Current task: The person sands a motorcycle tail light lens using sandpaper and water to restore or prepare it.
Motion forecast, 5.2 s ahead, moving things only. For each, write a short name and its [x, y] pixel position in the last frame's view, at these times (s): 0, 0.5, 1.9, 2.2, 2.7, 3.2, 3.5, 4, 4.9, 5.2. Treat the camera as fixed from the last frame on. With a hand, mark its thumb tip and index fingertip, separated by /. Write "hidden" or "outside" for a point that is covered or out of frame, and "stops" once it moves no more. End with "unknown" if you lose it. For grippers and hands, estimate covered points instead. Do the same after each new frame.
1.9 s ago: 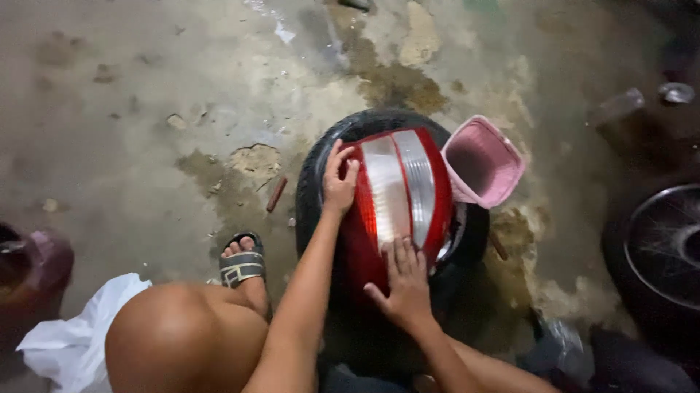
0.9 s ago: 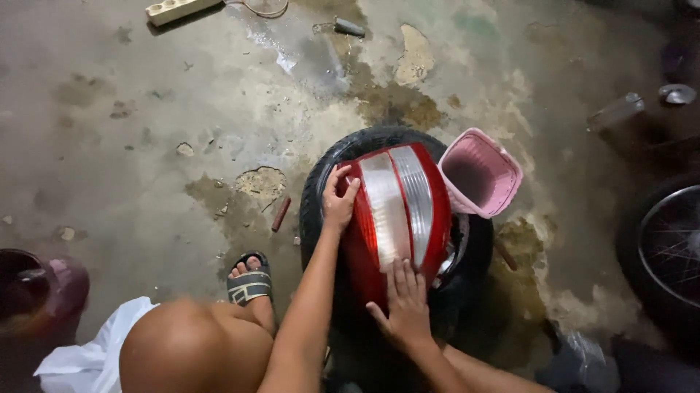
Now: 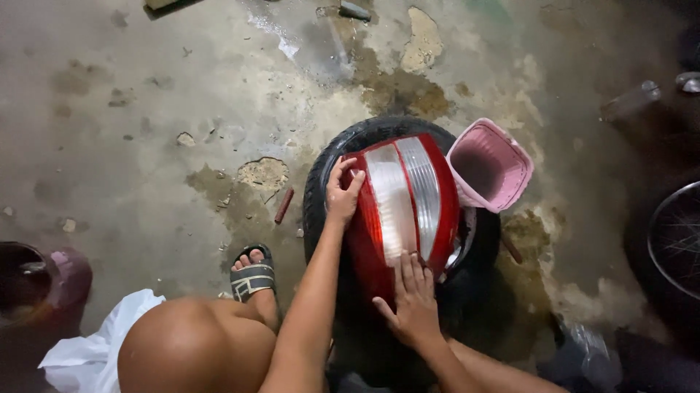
dark red sandpaper piece: [409, 267] [392, 173] [405, 214] [409, 254] [390, 164] [404, 251] [388, 172] [400, 235] [381, 154] [392, 187]
right hand: [376, 298]/[398, 259] [360, 192]/[380, 168] [368, 246]/[395, 206] [375, 293]/[398, 247] [361, 185]/[382, 160] [369, 286]/[393, 241] [352, 203]/[375, 171] [364, 269]/[388, 225] [353, 173]/[370, 151] [362, 218]/[381, 184]

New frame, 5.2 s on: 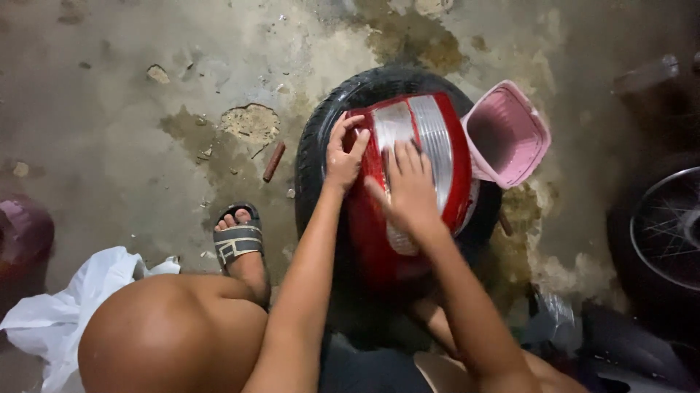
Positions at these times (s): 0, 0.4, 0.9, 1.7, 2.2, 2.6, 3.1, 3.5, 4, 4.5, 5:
dark red sandpaper piece: [401, 154] [414, 237] [422, 149] [468, 208] [490, 200] [422, 174] [353, 164] [352, 158] [353, 158] [359, 158] [313, 146]
left hand: [367, 133]/[361, 118] [367, 135]/[362, 119] [367, 135]/[360, 120] [364, 130]/[360, 115] [442, 148]/[437, 131] [432, 140]/[435, 144] [358, 131]/[353, 133] [349, 129]/[346, 131] [354, 127]/[348, 130] [367, 122]/[342, 134] [324, 116]/[301, 135]
right hand: [365, 184]/[389, 149] [376, 266]/[402, 227] [384, 169]/[408, 139] [473, 208]/[463, 194] [523, 175]/[498, 175] [466, 136]/[464, 151] [461, 117]/[465, 134] [461, 141]/[435, 162] [468, 126]/[464, 136] [443, 131]/[443, 140] [450, 135]/[449, 146]

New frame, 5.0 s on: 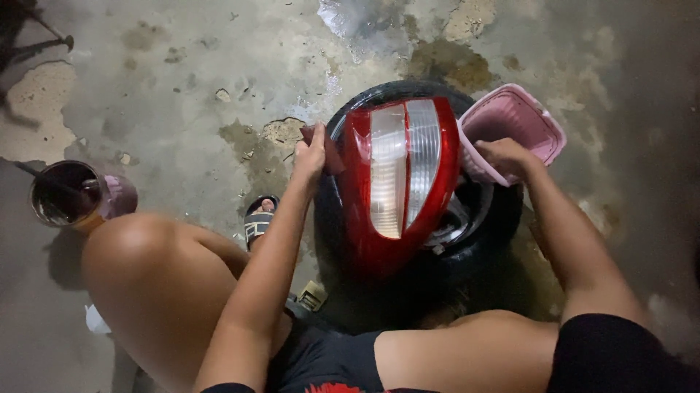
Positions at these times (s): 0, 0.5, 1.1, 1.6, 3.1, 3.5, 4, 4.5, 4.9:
dark red sandpaper piece: [325, 150] [355, 150] [352, 170] [352, 122] [352, 122] [352, 124] [353, 108] [353, 126] [349, 131]
left hand: [326, 121]/[320, 143] [358, 159]/[358, 130] [391, 198]/[366, 162] [400, 142]/[370, 119] [398, 144]/[368, 123] [394, 150]/[366, 124] [397, 116]/[366, 107] [397, 155]/[371, 129] [392, 158]/[366, 132]
right hand: [478, 145]/[481, 157] [399, 144]/[391, 151] [411, 110]/[418, 117] [413, 120]/[421, 120] [407, 125]/[415, 121] stops

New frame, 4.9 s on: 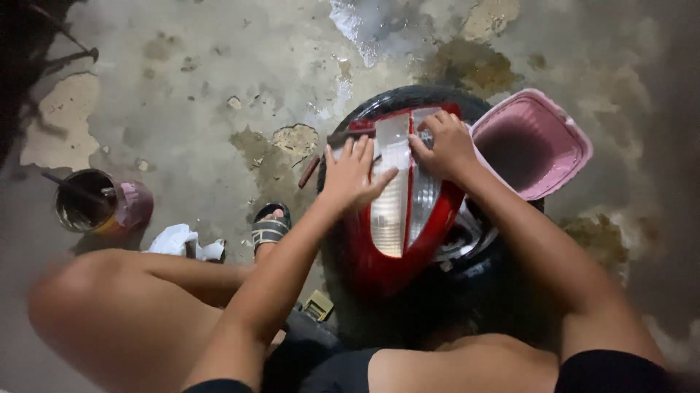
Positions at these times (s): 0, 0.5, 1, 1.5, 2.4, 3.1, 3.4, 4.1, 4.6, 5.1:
dark red sandpaper piece: [351, 144] [355, 118] [351, 126] [355, 174] [355, 211] [353, 204] [353, 223] [354, 237] [355, 232] [352, 187]
left hand: [393, 173]/[370, 144] [397, 132]/[371, 117] [394, 140]/[371, 123] [394, 204]/[370, 164] [392, 245]/[369, 202] [394, 244]/[368, 198] [393, 264]/[370, 216] [393, 281]/[368, 229] [394, 279]/[368, 224] [394, 224]/[367, 176]

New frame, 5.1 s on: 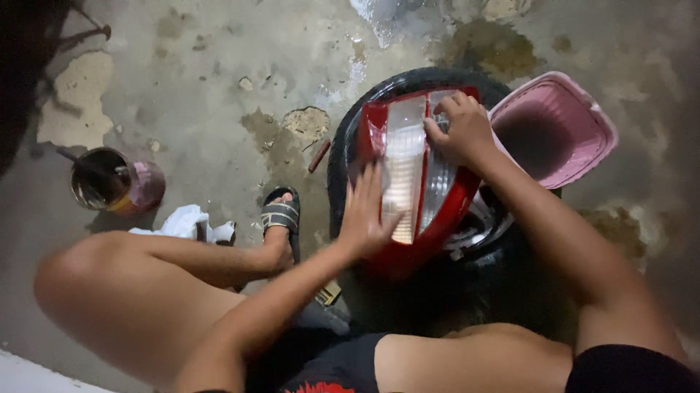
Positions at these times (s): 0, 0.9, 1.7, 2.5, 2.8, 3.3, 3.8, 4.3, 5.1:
dark red sandpaper piece: [366, 175] [363, 186] [359, 161] [356, 191] [360, 135] [357, 172] [358, 181] [360, 147] [359, 173]
left hand: [408, 213]/[381, 164] [397, 228]/[375, 179] [389, 191]/[363, 150] [386, 239]/[360, 187] [385, 164]/[360, 126] [385, 213]/[359, 166] [386, 221]/[360, 171] [392, 184]/[364, 138] [390, 218]/[364, 163]

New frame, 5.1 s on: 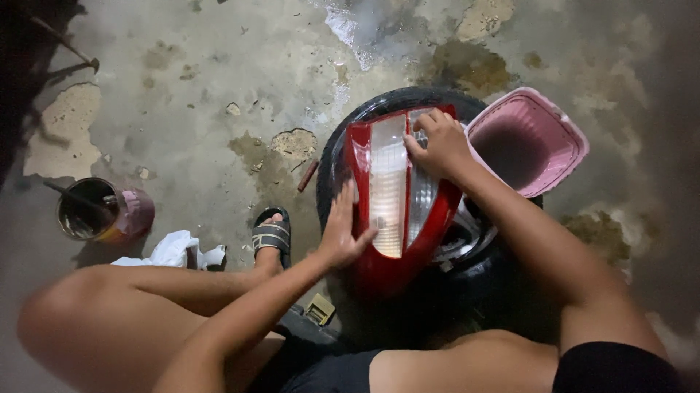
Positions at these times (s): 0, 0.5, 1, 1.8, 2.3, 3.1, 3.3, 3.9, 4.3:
dark red sandpaper piece: [347, 190] [348, 163] [349, 150] [342, 146] [349, 129] [348, 128] [349, 139] [343, 152] [347, 217]
left hand: [380, 232]/[351, 180] [381, 196]/[352, 154] [380, 180]/[352, 141] [371, 170]/[344, 137] [383, 157]/[359, 121] [373, 140]/[351, 123] [380, 158]/[353, 133] [375, 174]/[344, 142] [386, 259]/[348, 212]

